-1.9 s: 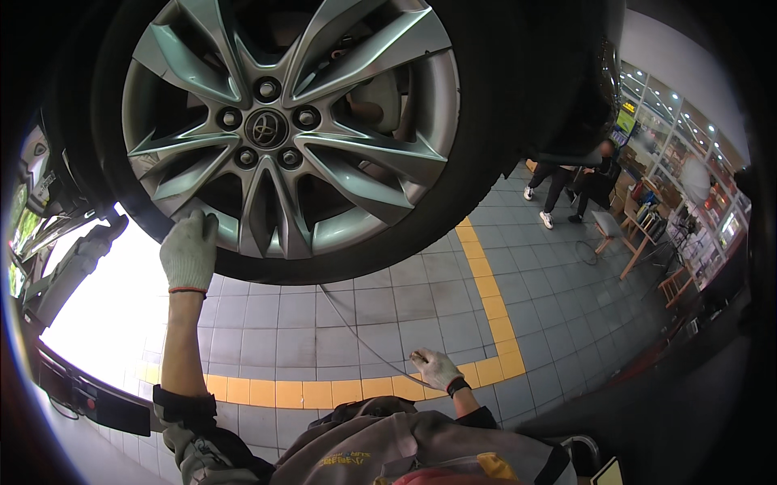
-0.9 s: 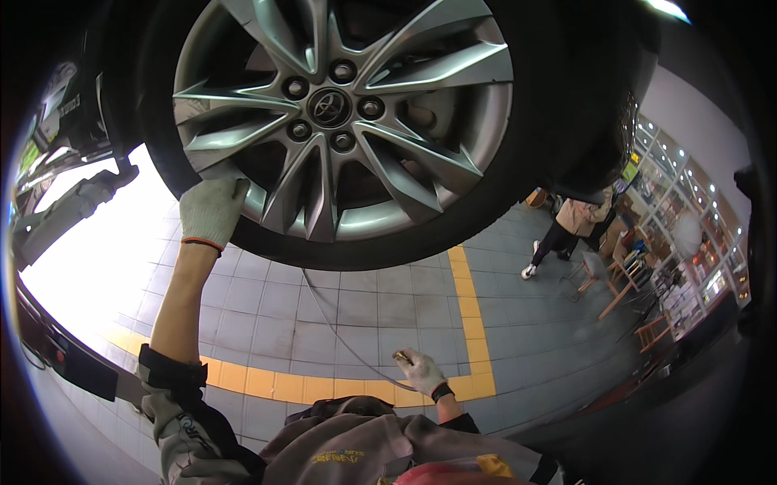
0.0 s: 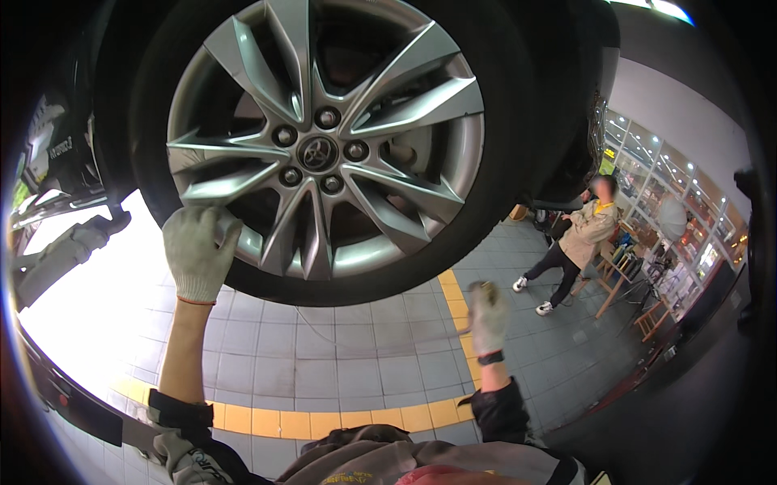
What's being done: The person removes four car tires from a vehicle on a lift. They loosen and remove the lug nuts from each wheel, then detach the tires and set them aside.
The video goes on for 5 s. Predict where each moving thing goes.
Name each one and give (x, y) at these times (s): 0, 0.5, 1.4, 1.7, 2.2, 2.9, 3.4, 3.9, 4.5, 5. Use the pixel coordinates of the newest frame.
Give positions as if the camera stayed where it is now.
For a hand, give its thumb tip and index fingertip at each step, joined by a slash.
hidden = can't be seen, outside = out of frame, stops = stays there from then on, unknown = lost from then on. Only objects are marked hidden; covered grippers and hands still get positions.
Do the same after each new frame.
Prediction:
black air hose with metal inflator chuck: (475, 297) (517, 202) (516, 200) (541, 168) (531, 42) (537, 45) (414, 301) (406, 300) (329, 380) (257, 370)
left hand: (226, 221)/(207, 210) (131, 176)/(150, 178) (132, 175)/(156, 168) (159, 209)/(172, 194) (278, 232)/(290, 220) (265, 230)/(278, 217) (209, 256)/(207, 247) (206, 265)/(210, 250) (220, 416)/(234, 419) (251, 472)/(262, 468)
right hand: (478, 286)/(472, 293) (529, 183)/(523, 185) (530, 178)/(514, 180) (535, 145)/(537, 160) (519, 12)/(532, 32) (529, 25)/(536, 40) (462, 258)/(462, 255) (436, 256)/(468, 260) (324, 355)/(328, 377) (252, 370)/(259, 373)

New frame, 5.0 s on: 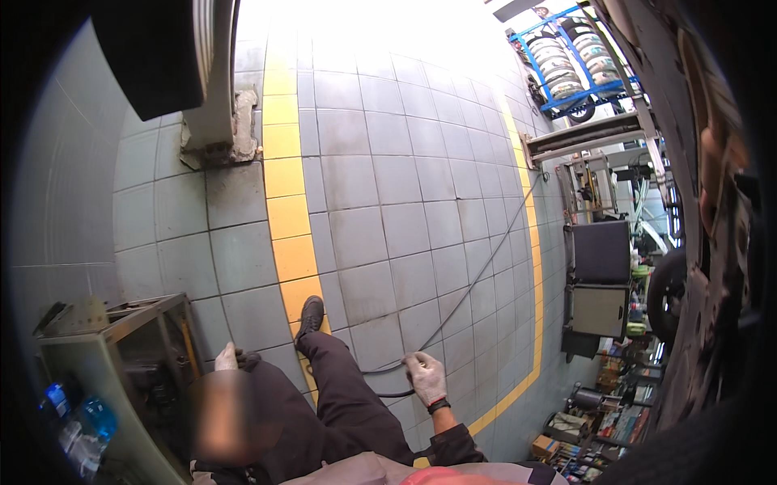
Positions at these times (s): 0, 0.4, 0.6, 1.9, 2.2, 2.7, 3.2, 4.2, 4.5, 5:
black air hose with metal inflator chuck: (410, 363) (430, 313) (439, 254) outside outside outside outside outside stops
left hand: (229, 340)/(242, 349) (259, 339)/(269, 347) (276, 327)/(287, 334) (277, 40)/(286, 47) outside unknown
right hand: (409, 357)/(405, 363) (427, 314)/(426, 314) (435, 249)/(434, 256) outside outside outside outside outside stops

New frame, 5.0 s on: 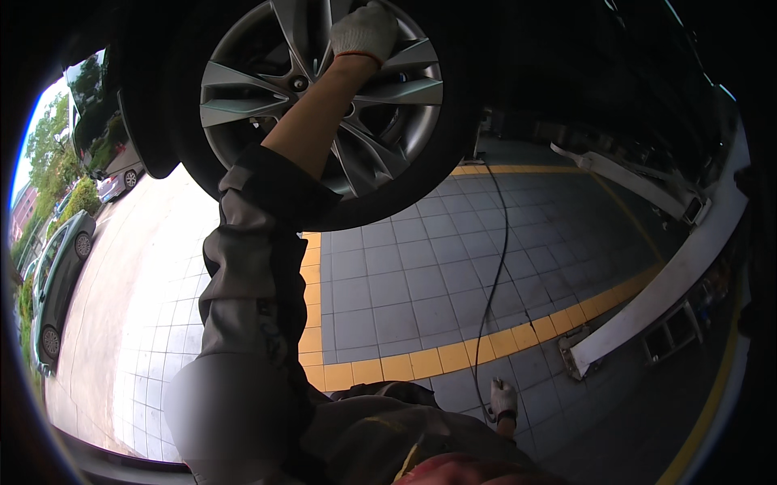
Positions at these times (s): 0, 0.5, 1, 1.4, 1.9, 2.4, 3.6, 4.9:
black air hose with metal inflator chuck: (499, 384) (498, 380) (497, 383) (496, 381) (493, 380) (491, 377) (436, 21) (494, 20)
left hand: (384, 16)/(378, 20) (387, 26)/(384, 30) (385, 26)/(378, 22) (384, 26)/(380, 18) (382, 23)/(377, 21) (381, 25)/(376, 20) (282, 148)/(276, 155) (292, 149)/(291, 142)
right hand: (496, 381)/(494, 389) (494, 376)/(494, 385) (492, 379)/(493, 386) (492, 376)/(493, 385) (488, 375)/(490, 384) (486, 374)/(488, 381) (423, 19)/(444, 16) (473, 6)/(487, 12)

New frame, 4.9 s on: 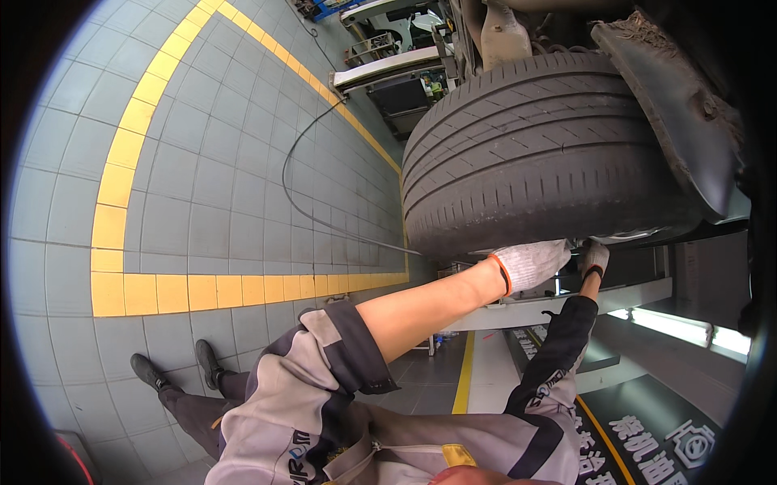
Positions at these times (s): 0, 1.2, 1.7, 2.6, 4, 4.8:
black air hose with metal inflator chuck: (580, 247) (398, 247) (403, 248) (400, 246) (573, 255) (579, 224)
left hand: (553, 261)/(556, 250) (551, 266)/(555, 253) (554, 270)/(560, 250) (551, 269)/(556, 255) (540, 262)/(547, 248) (535, 247)/(536, 235)
right hand: (589, 237)/(584, 239) (590, 248)/(593, 246) (595, 253)/(597, 252) (593, 263)/(594, 265) (593, 236)/(592, 239) (586, 219)/(582, 223)

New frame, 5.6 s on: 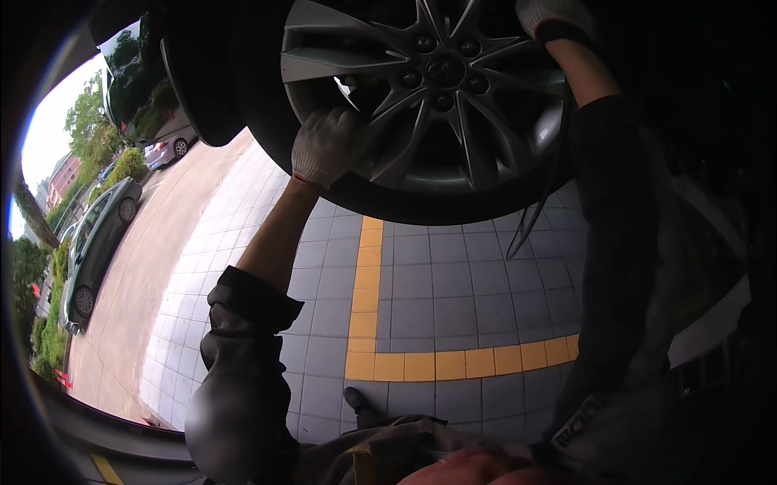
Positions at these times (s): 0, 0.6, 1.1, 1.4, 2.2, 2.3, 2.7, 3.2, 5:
black air hose with metal inflator chuck: (561, 121) (531, 2) outside outside outside outside outside outside (567, 108)
right hand: outside/(537, 1) (529, 1)/(533, 9) (532, 0)/(536, 10) (537, 2)/(541, 17) (534, 3)/(537, 16) (533, 2)/(537, 15) (535, 0)/(540, 11) outside/(545, 8) outside

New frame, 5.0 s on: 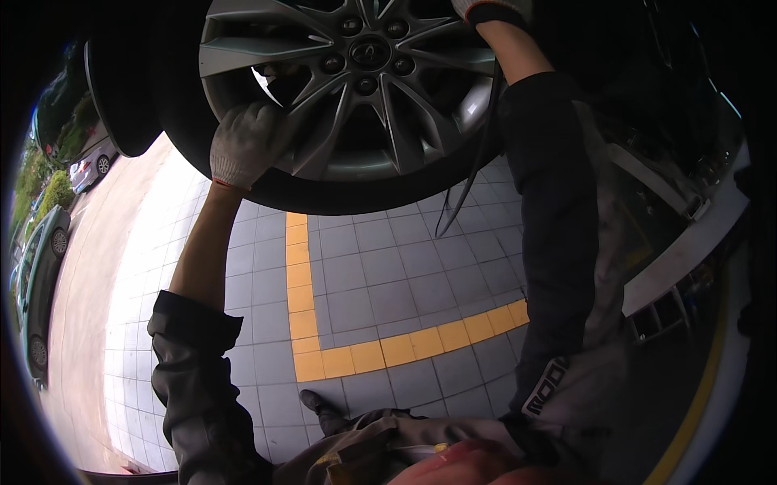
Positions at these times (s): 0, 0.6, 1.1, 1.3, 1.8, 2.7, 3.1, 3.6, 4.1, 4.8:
black air hose with metal inflator chuck: (495, 85) (495, 80) outside stops

